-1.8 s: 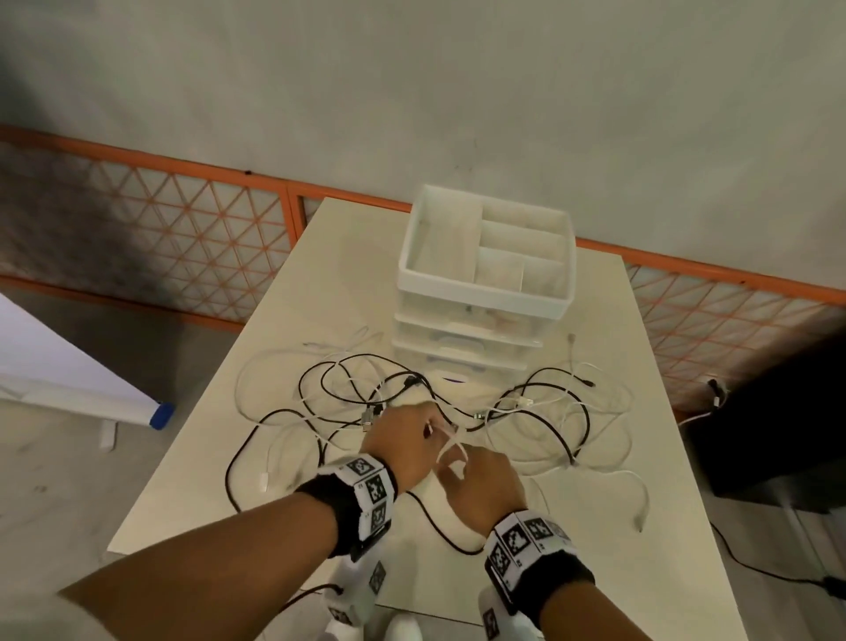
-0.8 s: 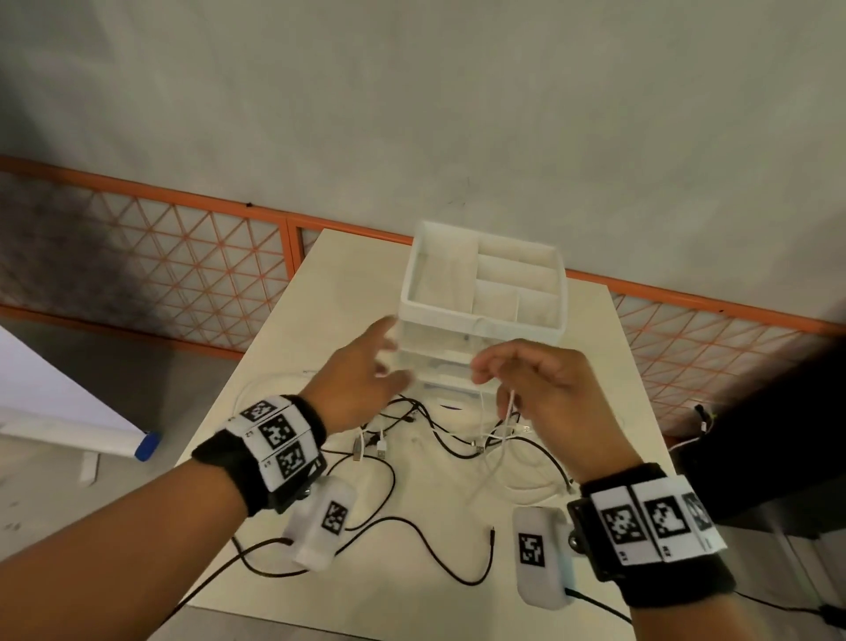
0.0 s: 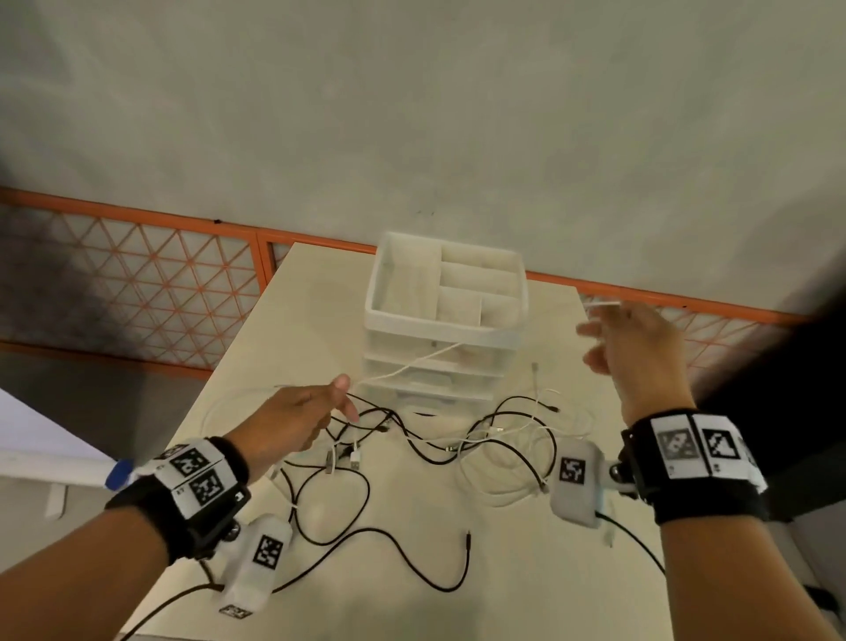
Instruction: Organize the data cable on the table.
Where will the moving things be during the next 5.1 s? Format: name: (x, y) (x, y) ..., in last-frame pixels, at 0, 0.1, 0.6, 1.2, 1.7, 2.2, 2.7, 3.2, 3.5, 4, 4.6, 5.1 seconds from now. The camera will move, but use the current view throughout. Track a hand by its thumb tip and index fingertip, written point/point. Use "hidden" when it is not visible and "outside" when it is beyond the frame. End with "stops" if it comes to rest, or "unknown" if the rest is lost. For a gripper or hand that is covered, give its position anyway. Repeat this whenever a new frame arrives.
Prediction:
bunch of black and white data cables: (443, 397) (449, 391) (417, 434) (397, 451) (383, 454) (437, 395) (456, 404) (438, 399) (443, 390) (416, 419) (420, 416) (408, 409)
left hand: (351, 376)/(358, 416) (363, 397)/(360, 438) (370, 415)/(377, 430) (347, 490)/(342, 500) (356, 510)/(351, 496) (345, 403)/(346, 423) (426, 372)/(442, 391) (381, 358)/(396, 376) (377, 374)/(389, 397) (403, 408)/(415, 419) (329, 433)/(343, 453) (330, 396)/(340, 404)
right hand: (600, 305)/(587, 311) (612, 280)/(600, 273) (467, 436)/(462, 390) (395, 538)/(405, 531) (369, 481)/(366, 493) (575, 335)/(575, 315) (491, 360)/(488, 360) (505, 372)/(512, 387) (553, 322)/(546, 321) (406, 441)/(405, 422) (498, 405)/(524, 347) (464, 443)/(483, 377)

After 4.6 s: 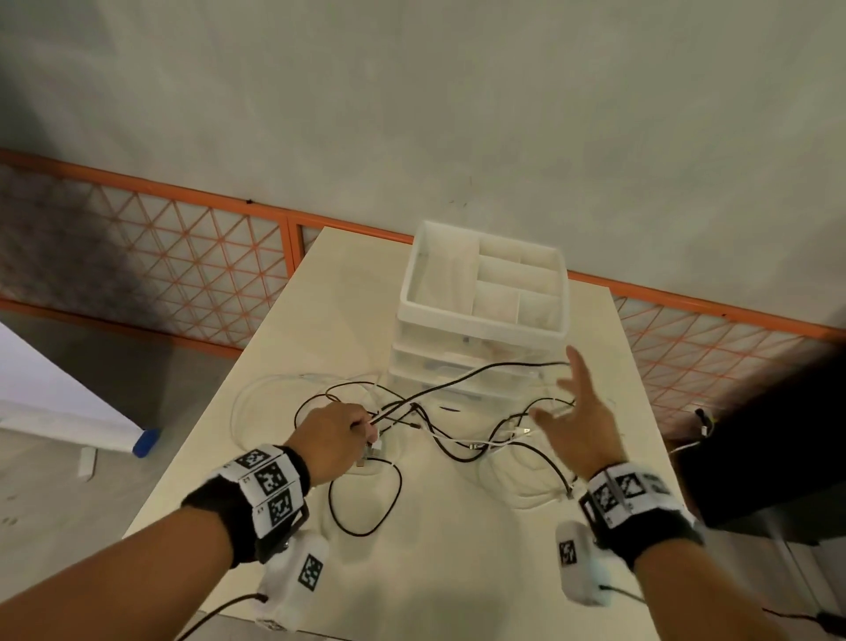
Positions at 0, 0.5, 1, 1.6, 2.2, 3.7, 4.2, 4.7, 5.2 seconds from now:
bunch of black and white data cables: (449, 412) (437, 404) (452, 393) (455, 381) (477, 377) (465, 386) (469, 369) (475, 366) (471, 362)
left hand: (358, 424)/(372, 445) (362, 386)/(371, 396) (430, 342)/(429, 354) (373, 332)/(380, 351) (436, 405)/(426, 431) (459, 346)/(467, 370) (448, 356)/(457, 376) (434, 361)/(449, 382) (419, 357)/(436, 375)
right hand: (531, 407)/(563, 349) (493, 443)/(516, 377) (463, 393)/(459, 394) (536, 429)/(539, 468) (657, 263)/(630, 288) (492, 342)/(490, 327) (556, 292)/(550, 287) (617, 316)/(612, 308) (605, 350)/(602, 329)

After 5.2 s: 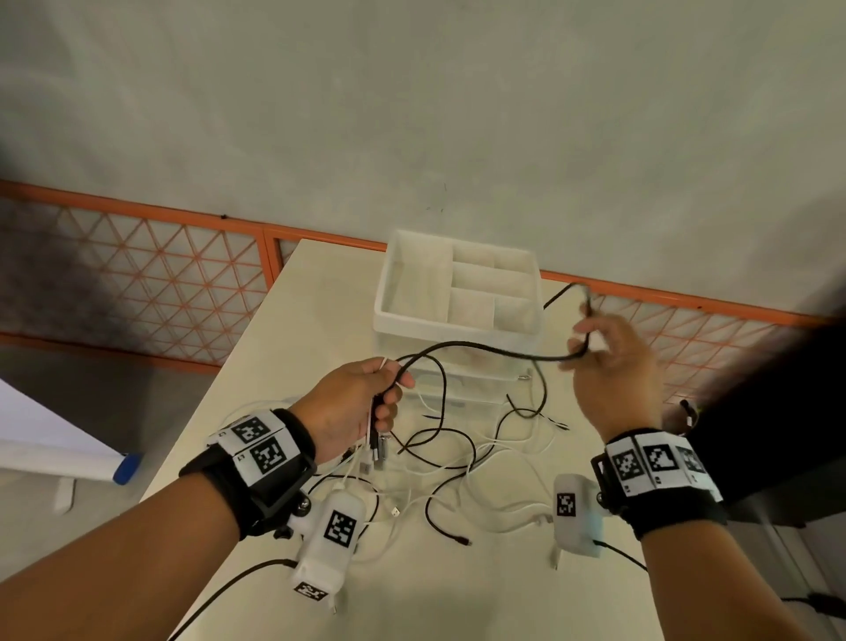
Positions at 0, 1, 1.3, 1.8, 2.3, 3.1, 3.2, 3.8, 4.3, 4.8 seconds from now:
bunch of black and white data cables: (447, 370) (484, 363) (463, 340) (506, 369) (507, 372) (434, 414) (445, 411) (408, 429) (420, 428) (421, 407)
left hand: (393, 369)/(411, 386) (388, 394)/(386, 427) (342, 330)/(351, 356) (489, 386)/(454, 351) (429, 408)/(417, 426) (423, 387)/(422, 426) (433, 382)/(435, 424) (367, 414)/(352, 441) (364, 427)/(356, 456) (399, 383)/(408, 400)
right hand: (579, 351)/(574, 330) (567, 288)/(578, 299) (591, 341)/(596, 357) (610, 188)/(582, 243) (620, 274)/(617, 273) (437, 441)/(448, 374) (439, 433)/(440, 422) (467, 536)/(459, 521) (555, 320)/(551, 329) (469, 388)/(459, 329)

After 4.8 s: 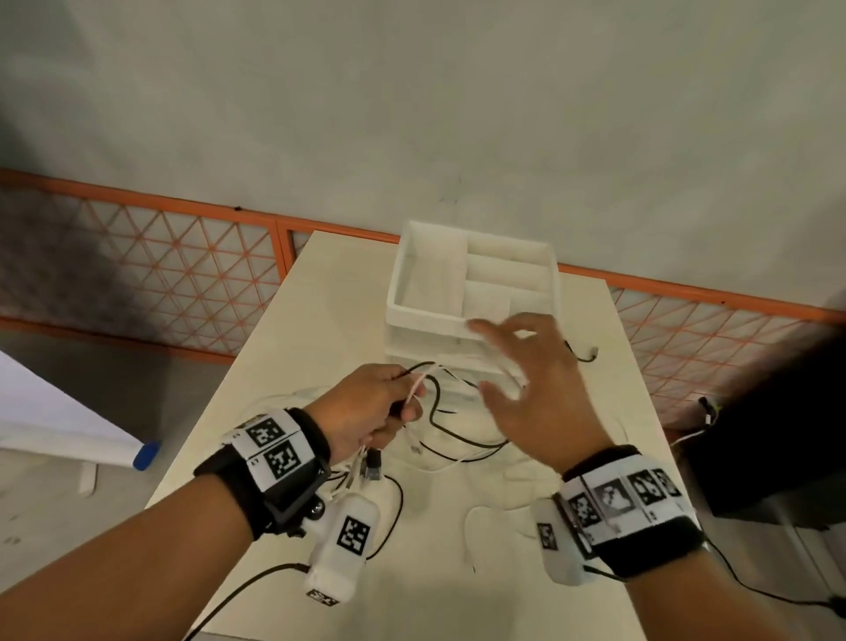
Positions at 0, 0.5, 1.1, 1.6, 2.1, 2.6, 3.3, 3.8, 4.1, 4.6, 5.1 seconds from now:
bunch of black and white data cables: (434, 403) (437, 398) (462, 401) (459, 404) (472, 388) (460, 425) (462, 420) (461, 421) (446, 406) (438, 395) (456, 366)
left hand: (412, 378)/(421, 395) (427, 370)/(433, 396) (409, 365)/(402, 397) (413, 366)/(410, 396) (432, 379)/(438, 404) (397, 403)/(411, 420) (414, 395)/(404, 411) (418, 396)/(411, 414) (410, 382)/(409, 399) (433, 372)/(435, 389) (420, 325)/(407, 344)
right hand: (483, 384)/(474, 324) (449, 400)/(448, 418) (591, 304)/(582, 326) (574, 424)/(569, 373) (543, 395)/(541, 394) (524, 465)/(521, 454) (487, 514)/(497, 536) (479, 515)/(486, 515) (463, 454)/(459, 449) (438, 404)/(433, 393) (524, 409)/(527, 438)

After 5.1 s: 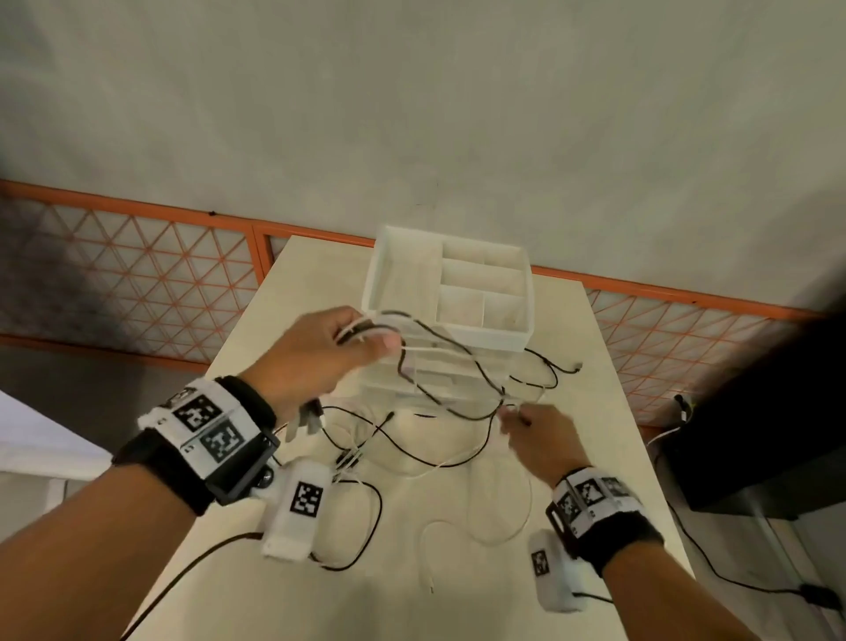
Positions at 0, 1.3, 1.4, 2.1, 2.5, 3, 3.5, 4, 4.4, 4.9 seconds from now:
bunch of black and white data cables: (430, 370) (435, 381) (441, 366) (454, 333) (449, 380) (429, 411) (401, 418) (386, 394) (412, 384) (432, 389)
left hand: (391, 330)/(378, 349) (406, 345)/(419, 355) (436, 357)/(447, 369) (334, 365)/(352, 371) (361, 400)/(359, 412) (412, 396)/(423, 410) (341, 439)/(349, 454) (354, 393)/(357, 411) (411, 369)/(416, 388) (376, 336)/(368, 366)
right hand: (500, 412)/(503, 441) (478, 390)/(483, 319) (418, 403)/(428, 336) (587, 280)/(587, 298) (564, 363)/(569, 333) (433, 432)/(436, 431) (404, 498)/(393, 471) (429, 393)/(420, 397) (435, 376)/(435, 392) (560, 328)/(548, 354)

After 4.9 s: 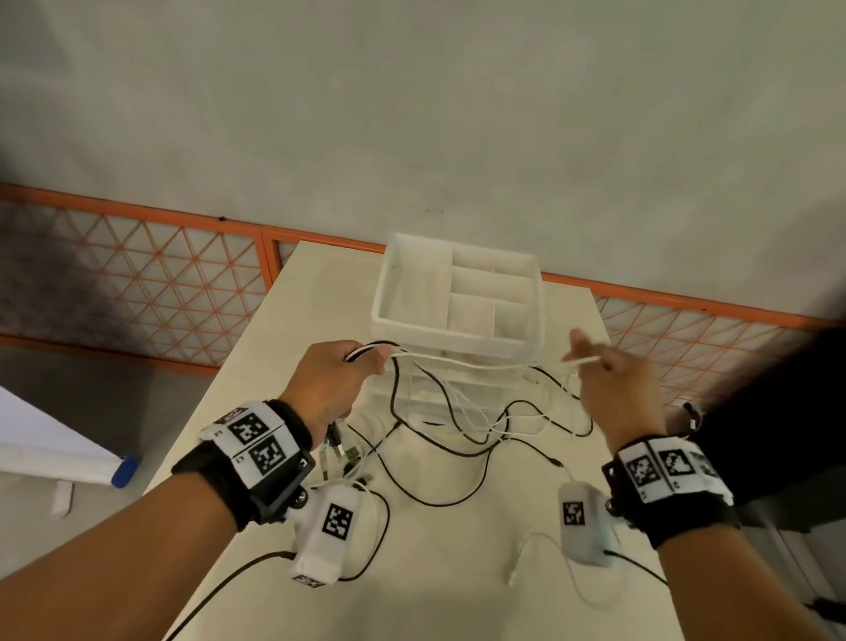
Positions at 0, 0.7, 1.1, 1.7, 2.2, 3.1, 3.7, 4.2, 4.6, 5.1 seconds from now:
bunch of black and white data cables: (443, 399) (450, 413) (450, 417) (448, 408) (445, 410) (436, 410) (436, 412) (450, 430) (451, 419) (439, 419)
left hand: (387, 345)/(379, 375) (392, 363)/(380, 394) (412, 361)/(403, 398) (386, 407)/(369, 430) (435, 434)/(435, 427) (423, 343)/(454, 403) (425, 365)/(424, 393) (481, 368)/(478, 379) (429, 382)/(415, 432) (394, 416)/(377, 434)
right hand: (572, 338)/(560, 364) (545, 383)/(530, 370) (523, 431)/(517, 391) (544, 428)/(540, 405) (459, 419)/(440, 402) (439, 407)/(420, 380) (424, 421)/(426, 400) (434, 430)/(431, 439) (498, 442)/(500, 449) (516, 442)/(522, 395)

